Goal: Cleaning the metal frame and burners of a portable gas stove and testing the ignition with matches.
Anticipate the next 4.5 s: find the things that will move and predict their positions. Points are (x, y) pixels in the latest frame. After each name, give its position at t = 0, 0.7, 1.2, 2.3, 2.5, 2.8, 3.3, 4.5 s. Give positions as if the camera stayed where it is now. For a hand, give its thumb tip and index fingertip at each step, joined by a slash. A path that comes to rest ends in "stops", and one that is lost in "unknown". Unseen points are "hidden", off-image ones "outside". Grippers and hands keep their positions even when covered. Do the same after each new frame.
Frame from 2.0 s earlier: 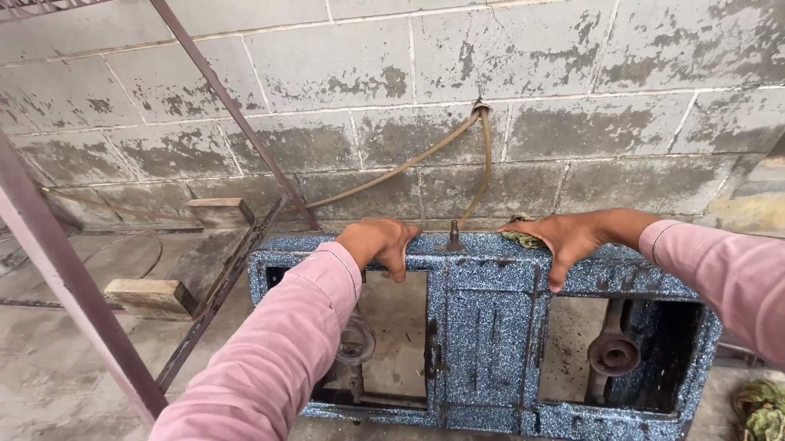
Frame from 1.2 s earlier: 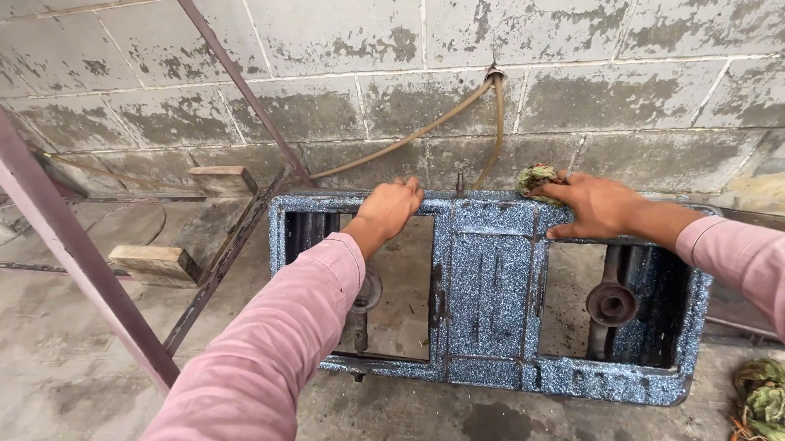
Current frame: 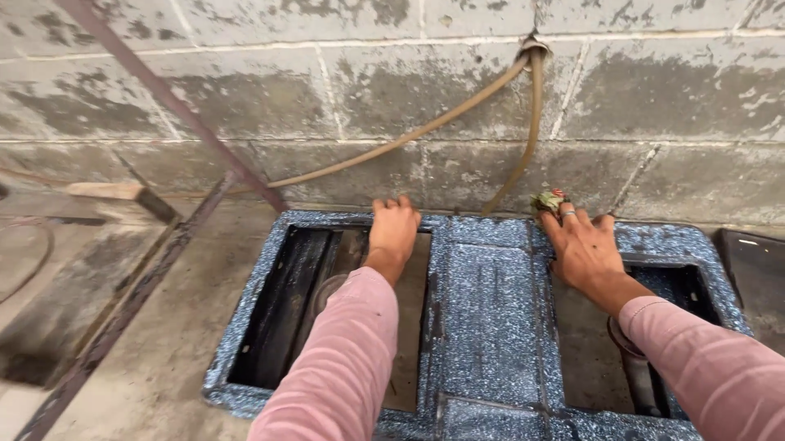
green patterned cloth with red stripe: (551, 202) (561, 235) (571, 369) (540, 387) (594, 385) (521, 374) (549, 309) (498, 341)
left hand: (405, 226)/(406, 216) (410, 241)/(412, 224) (446, 359)/(414, 351) (545, 365)/(521, 296) (572, 391)/(551, 325) (490, 314)/(489, 297) (495, 217)/(478, 217) (437, 325)/(442, 318)
right hand: (554, 265)/(546, 214) (563, 282)/(563, 248) (566, 383)/(567, 362) (576, 360)/(553, 310) (578, 331)/(579, 273) (558, 321)/(547, 293) (595, 228)/(598, 214) (500, 370)/(533, 329)

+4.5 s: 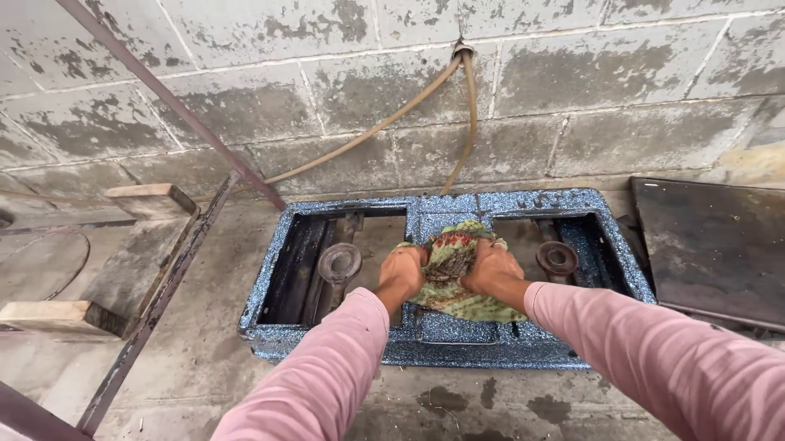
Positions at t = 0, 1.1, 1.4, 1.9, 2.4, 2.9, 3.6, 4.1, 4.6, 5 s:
green patterned cloth with red stripe: (456, 269) (446, 274) (443, 273) (437, 256) (448, 256) (462, 280) (465, 239) (458, 282) (461, 253) (456, 226)
left hand: (412, 268)/(415, 263) (411, 281)/(404, 277) (394, 247)/(383, 237) (398, 271)/(389, 268) (407, 270)/(394, 288) (408, 273)/(395, 290) (397, 269)/(394, 295) stops
right hand: (458, 284)/(480, 254) (482, 258)/(482, 245) (422, 265)/(415, 238) (409, 253)/(418, 229) (420, 252)/(429, 229) (433, 288)/(445, 262) (439, 232)/(453, 210) (427, 287)/(439, 259) (431, 248)/(446, 223) (427, 216)/(443, 194)

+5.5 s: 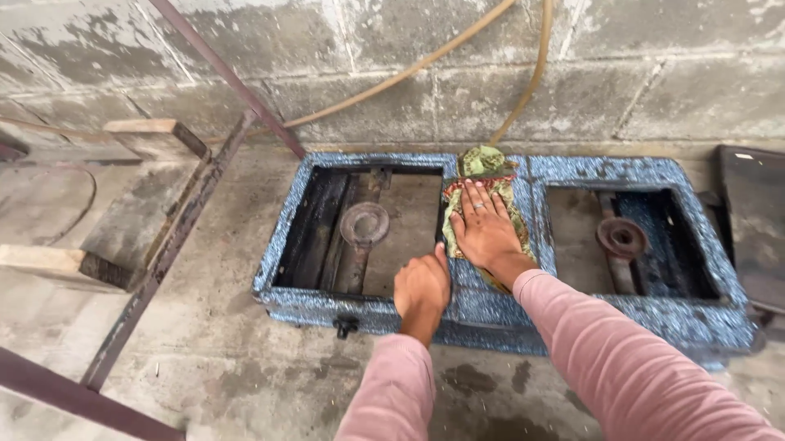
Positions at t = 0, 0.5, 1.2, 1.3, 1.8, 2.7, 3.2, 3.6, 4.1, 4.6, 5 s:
green patterned cloth with red stripe: (485, 214) (512, 226) (496, 197) (487, 199) (485, 224) (499, 180) (539, 214) (531, 211) (517, 189) (521, 210) (524, 235)
left hand: (440, 244)/(432, 271) (444, 243)/(439, 266) (427, 204)/(430, 224) (427, 207)/(431, 231) (431, 213)/(427, 239) (426, 210)/(419, 234) stops
right hand: (453, 215)/(466, 187) (479, 235)/(489, 203) (462, 191)/(474, 166) (456, 193)/(467, 167) (456, 235)/(460, 203) (472, 162)/(477, 138) (510, 218)/(525, 191) (501, 211)/(518, 183) (485, 182)/(499, 153) (488, 220)/(502, 187) (488, 247)/(502, 214)

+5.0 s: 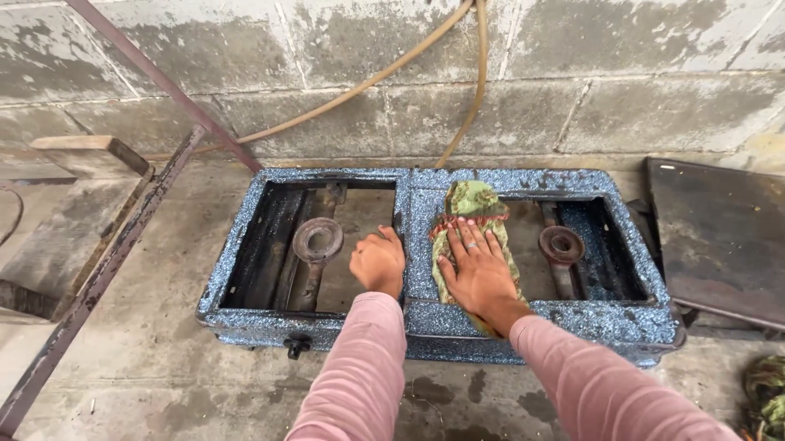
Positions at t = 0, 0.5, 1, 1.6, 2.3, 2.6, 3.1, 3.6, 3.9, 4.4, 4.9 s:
green patterned cloth with red stripe: (475, 245) (468, 208) (461, 221) (449, 250) (424, 210) (429, 230) (434, 287) (428, 249) (429, 242) (453, 270) (487, 280)
left hand: (381, 226)/(374, 246) (379, 224)/(374, 244) (380, 223)/(374, 245) (375, 224)/(375, 246) (378, 228)/(382, 249) (373, 235)/(372, 254) (365, 277)/(364, 272) (367, 275)/(361, 269) (364, 279)/(355, 262) (369, 290)/(359, 269) (367, 292)/(359, 272)
right hand: (441, 258)/(453, 225) (436, 211)/(448, 180) (426, 226)/(445, 194) (412, 260)/(425, 228) (393, 207)/(402, 180) (398, 234)/(407, 203) (397, 309)/(408, 269) (390, 258)/(402, 221) (395, 247)/(407, 216) (417, 287)/(432, 253) (449, 286)/(465, 249)

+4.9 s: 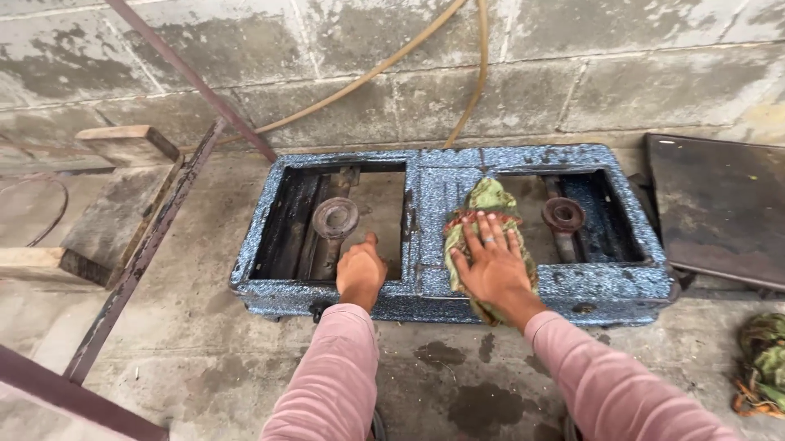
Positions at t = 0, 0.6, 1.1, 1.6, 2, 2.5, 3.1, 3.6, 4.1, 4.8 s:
green patterned cloth with red stripe: (488, 243) (474, 201) (492, 242) (522, 272) (494, 227) (485, 213) (562, 285) (510, 274) (549, 282) (584, 286)
left hand: (380, 259)/(373, 242) (383, 254)/(370, 241) (389, 256)/(374, 247) (384, 245)/(377, 240) (435, 203)/(420, 195) (444, 209)/(419, 195) (469, 244)/(460, 225) (488, 238)/(475, 220) (484, 237)/(467, 225) (487, 241)/(467, 232)
right hand: (454, 248)/(468, 217) (450, 194)/(468, 166) (463, 247)/(482, 214) (493, 263)/(508, 229) (478, 208)/(496, 180) (465, 196)/(483, 170) (547, 267)/(556, 236) (503, 267)/(520, 247) (554, 307)/(555, 279) (557, 303)/(577, 273)

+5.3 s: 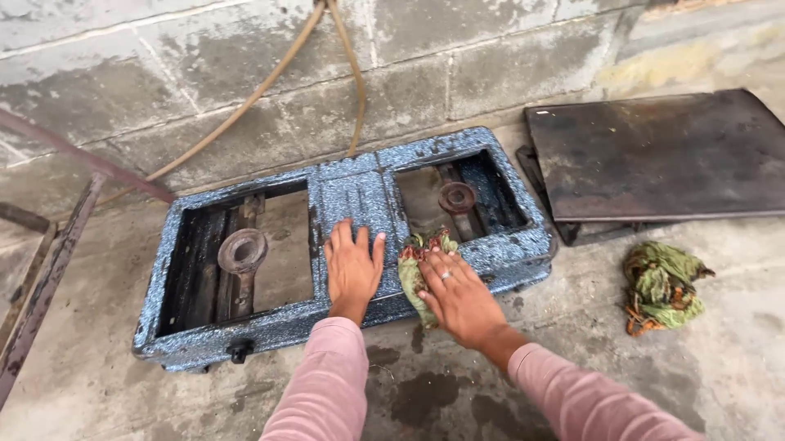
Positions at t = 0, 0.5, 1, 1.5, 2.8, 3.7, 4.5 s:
green patterned cloth with red stripe: (424, 272) (528, 248) (459, 266) (484, 258) (422, 257) (411, 228) (411, 213)
right hand: (423, 292)/(424, 259) (519, 266)/(530, 233) (438, 279)/(449, 252) (488, 268)/(489, 245) (405, 275)/(415, 256) (398, 215)/(407, 214) (408, 252)/(404, 243)

